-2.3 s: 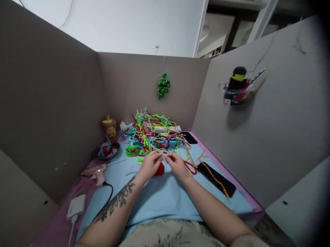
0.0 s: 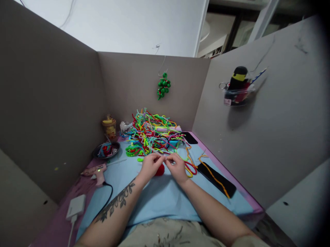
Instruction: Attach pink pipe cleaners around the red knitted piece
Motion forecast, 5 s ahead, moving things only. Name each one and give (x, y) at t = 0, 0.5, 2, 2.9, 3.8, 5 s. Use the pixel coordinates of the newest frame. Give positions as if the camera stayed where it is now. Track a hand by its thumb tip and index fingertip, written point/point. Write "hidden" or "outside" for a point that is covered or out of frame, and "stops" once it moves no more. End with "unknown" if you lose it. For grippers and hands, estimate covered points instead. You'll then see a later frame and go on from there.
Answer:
left hand: (164, 157)/(165, 160) (163, 158)/(166, 156) (161, 154)/(158, 163) (161, 157)/(163, 159) (164, 157)/(164, 163) (162, 156)/(164, 157)

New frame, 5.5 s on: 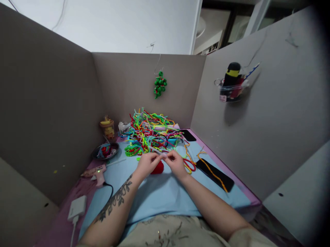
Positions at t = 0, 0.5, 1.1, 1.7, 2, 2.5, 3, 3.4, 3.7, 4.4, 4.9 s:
left hand: (163, 156)/(160, 163) (164, 158)/(164, 156) (161, 157)/(163, 158) (160, 158)/(163, 157) (163, 159)/(165, 157) (163, 158)/(163, 158) (159, 155)/(161, 154) (162, 157)/(162, 156) (162, 157)/(162, 157) (158, 155)/(161, 153) (164, 158)/(164, 159)
right hand: (164, 156)/(167, 159) (166, 157)/(166, 160) (162, 159)/(160, 161) (162, 158)/(163, 159) (165, 157)/(165, 159) (163, 159)/(162, 157) (165, 156)/(162, 157) (164, 158)/(165, 158) (163, 158)/(166, 160) (164, 155)/(163, 157) (164, 158)/(167, 159)

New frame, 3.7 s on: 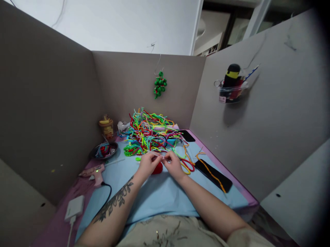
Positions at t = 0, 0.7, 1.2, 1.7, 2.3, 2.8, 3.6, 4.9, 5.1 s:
right hand: (162, 158)/(165, 160) (163, 155)/(162, 157) (163, 158)/(166, 159) (162, 158)/(159, 157) (163, 156)/(163, 157) (163, 157)/(165, 159) (162, 157)/(162, 157) (161, 159)/(158, 159) (160, 159)/(158, 162)

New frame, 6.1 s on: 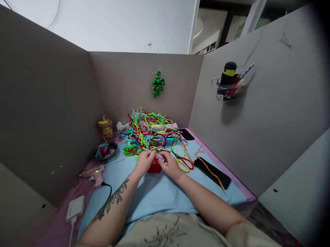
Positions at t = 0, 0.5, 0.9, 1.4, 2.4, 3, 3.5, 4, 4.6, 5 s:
left hand: (156, 150)/(155, 161) (154, 151)/(157, 151) (156, 153)/(159, 152) (155, 151)/(156, 158) (151, 150)/(153, 151) (150, 148)/(152, 154) (151, 149)/(153, 153) (152, 148)/(153, 156) (151, 149)/(153, 153) (152, 149)/(153, 152)

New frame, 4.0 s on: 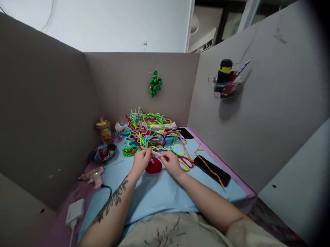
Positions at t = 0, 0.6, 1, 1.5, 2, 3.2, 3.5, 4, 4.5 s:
pale pink pipe cleaner: (155, 154) (155, 155) (155, 152) (156, 154) (155, 156) (153, 151) (158, 156) (155, 159) (155, 161)
left hand: (151, 148)/(152, 156) (150, 149)/(152, 153) (151, 150)/(152, 152) (152, 151)/(153, 150) (151, 149)/(150, 147) (153, 151)/(150, 153) (158, 155)/(156, 156) (155, 163)/(154, 161) (150, 164)/(155, 159)
right hand: (161, 157)/(160, 159) (160, 157)/(158, 158) (161, 156)/(160, 157) (161, 156)/(159, 158) (160, 158)/(158, 159) (163, 157)/(162, 150) (160, 158)/(158, 156) (158, 160)/(155, 158) (158, 162)/(155, 161)

